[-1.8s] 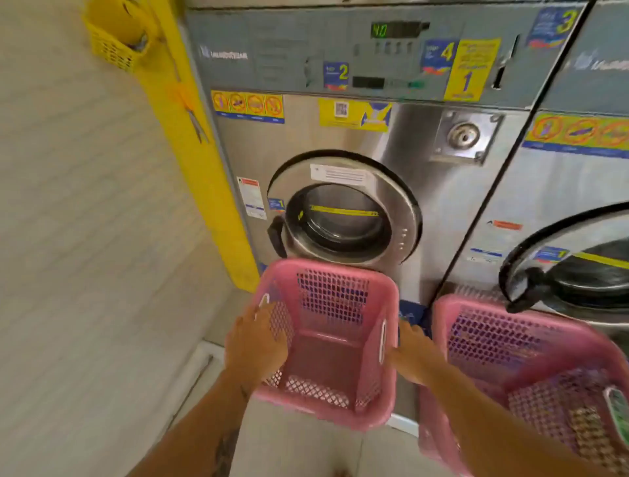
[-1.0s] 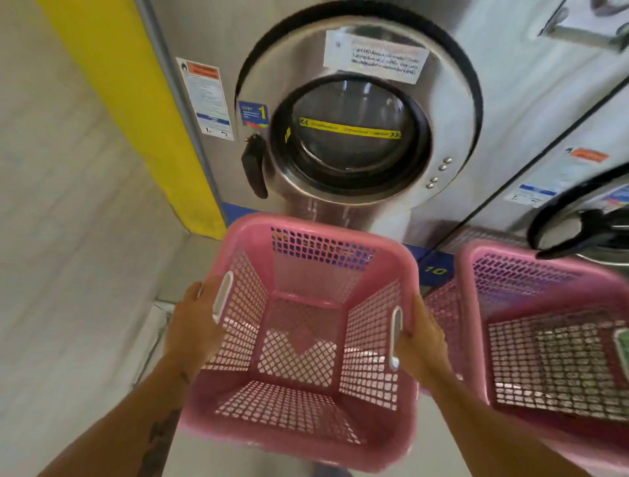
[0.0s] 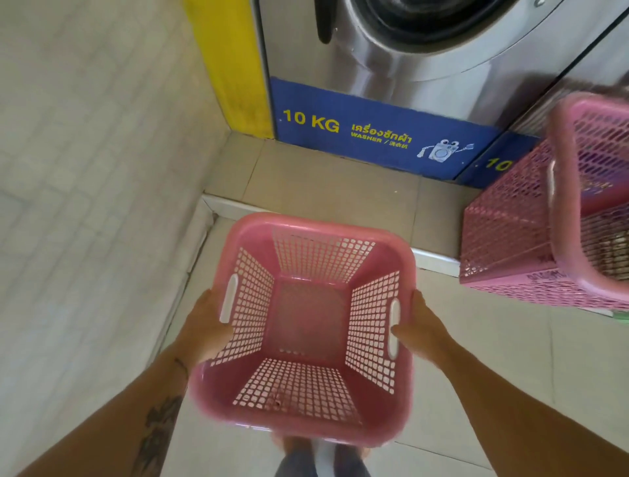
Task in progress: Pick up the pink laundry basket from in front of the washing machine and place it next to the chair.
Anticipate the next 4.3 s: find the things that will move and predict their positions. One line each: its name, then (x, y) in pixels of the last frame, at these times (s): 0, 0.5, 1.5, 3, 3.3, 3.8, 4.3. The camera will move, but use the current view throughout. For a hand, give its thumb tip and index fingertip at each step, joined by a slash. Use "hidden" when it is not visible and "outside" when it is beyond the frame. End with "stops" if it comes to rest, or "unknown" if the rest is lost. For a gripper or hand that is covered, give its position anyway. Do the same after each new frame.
pink laundry basket: (309, 327) (293, 320) stops
pink laundry basket: (552, 211) (552, 211) (552, 211) (493, 360) (464, 363) (376, 342) (376, 342)
left hand: (227, 326)/(234, 290) (402, 239)/(413, 228) outside (570, 365)/(578, 350) (520, 397)/(510, 353) outside outside
right hand: (392, 328)/(402, 296) outside outside outside outside outside outside

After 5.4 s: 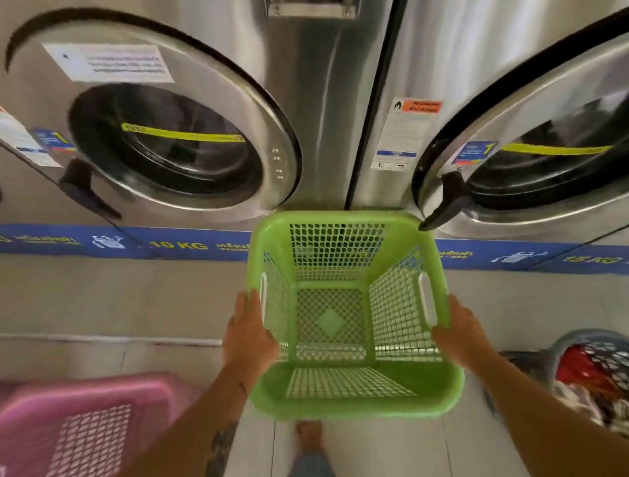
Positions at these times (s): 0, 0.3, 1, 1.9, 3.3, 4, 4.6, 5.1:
green laundry basket: (349, 315) (347, 316) outside outside hidden hidden hidden hidden
left hand: (263, 336)/(251, 293) (253, 346)/(251, 297) outside/(257, 472) outside unknown
right hand: (440, 335)/(447, 299) (446, 349)/(449, 302) outside/(476, 449) outside unknown

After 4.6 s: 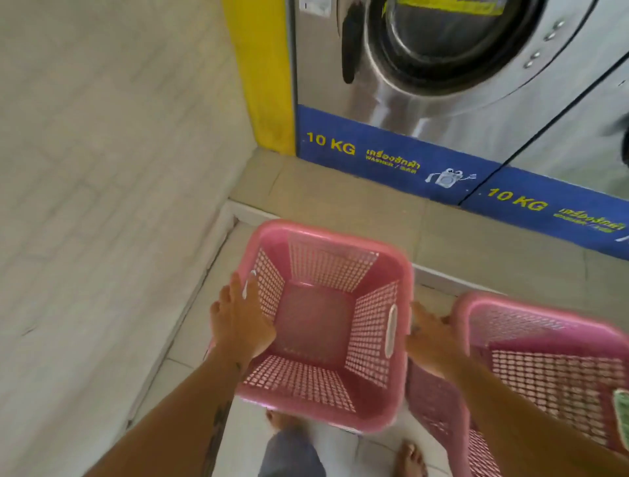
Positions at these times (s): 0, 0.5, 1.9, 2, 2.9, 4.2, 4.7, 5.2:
left hand: (265, 321)/(253, 272) (248, 308)/(245, 261) unknown
right hand: (400, 337)/(396, 309) (383, 331)/(394, 287) unknown

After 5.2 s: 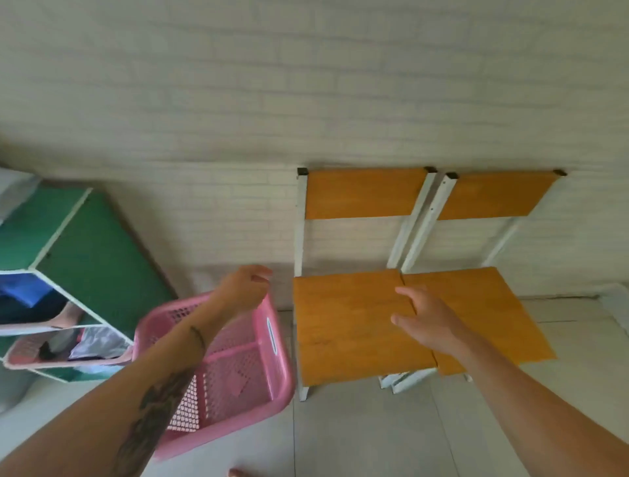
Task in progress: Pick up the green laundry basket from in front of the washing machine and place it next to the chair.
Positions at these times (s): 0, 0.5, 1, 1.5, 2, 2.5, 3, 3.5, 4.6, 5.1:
pink laundry basket: hidden outside outside outside outside outside outside outside outside (371, 464)
left hand: (261, 288)/(272, 273) outside outside outside outside outside outside outside unknown
right hand: (392, 312)/(396, 282) outside outside outside outside outside outside outside outside (464, 324)/(447, 261)

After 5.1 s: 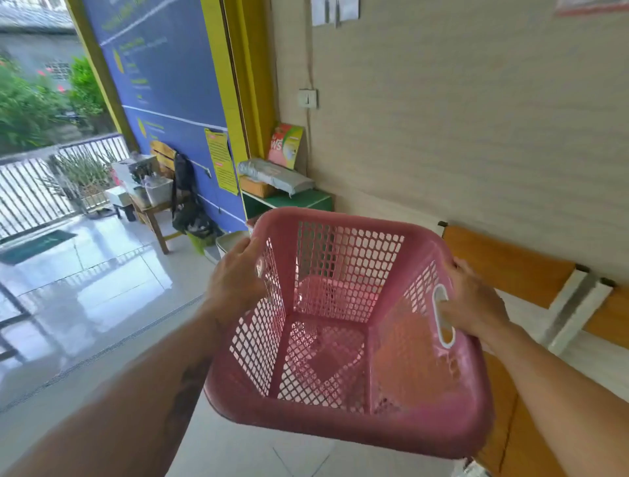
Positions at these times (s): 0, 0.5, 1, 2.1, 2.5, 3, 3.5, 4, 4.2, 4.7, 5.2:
pink laundry basket: (346, 329) (325, 260) (327, 281) (327, 328) stops
left hand: (259, 276)/(268, 225) (276, 216)/(286, 198) (289, 245)/(303, 222) (311, 244)/(322, 249) (403, 271)/(417, 278) outside unknown
right hand: (438, 298)/(438, 251) (392, 253)/(399, 222) (380, 285)/(386, 263) (365, 285)/(385, 282) (453, 364)/(497, 368) unknown

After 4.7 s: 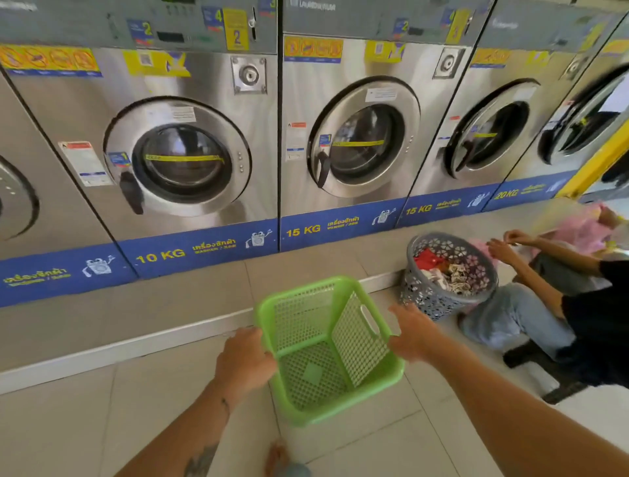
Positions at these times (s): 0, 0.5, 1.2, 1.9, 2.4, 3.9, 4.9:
green laundry basket: (326, 349) (326, 349) (332, 347) (253, 403) hidden hidden hidden
left hand: (269, 353)/(266, 337) (283, 344)/(271, 320) (271, 343)/(258, 311) outside unknown
right hand: (391, 342)/(388, 312) (379, 321)/(372, 295) (378, 298)/(363, 271) (289, 293)/(256, 268) unknown

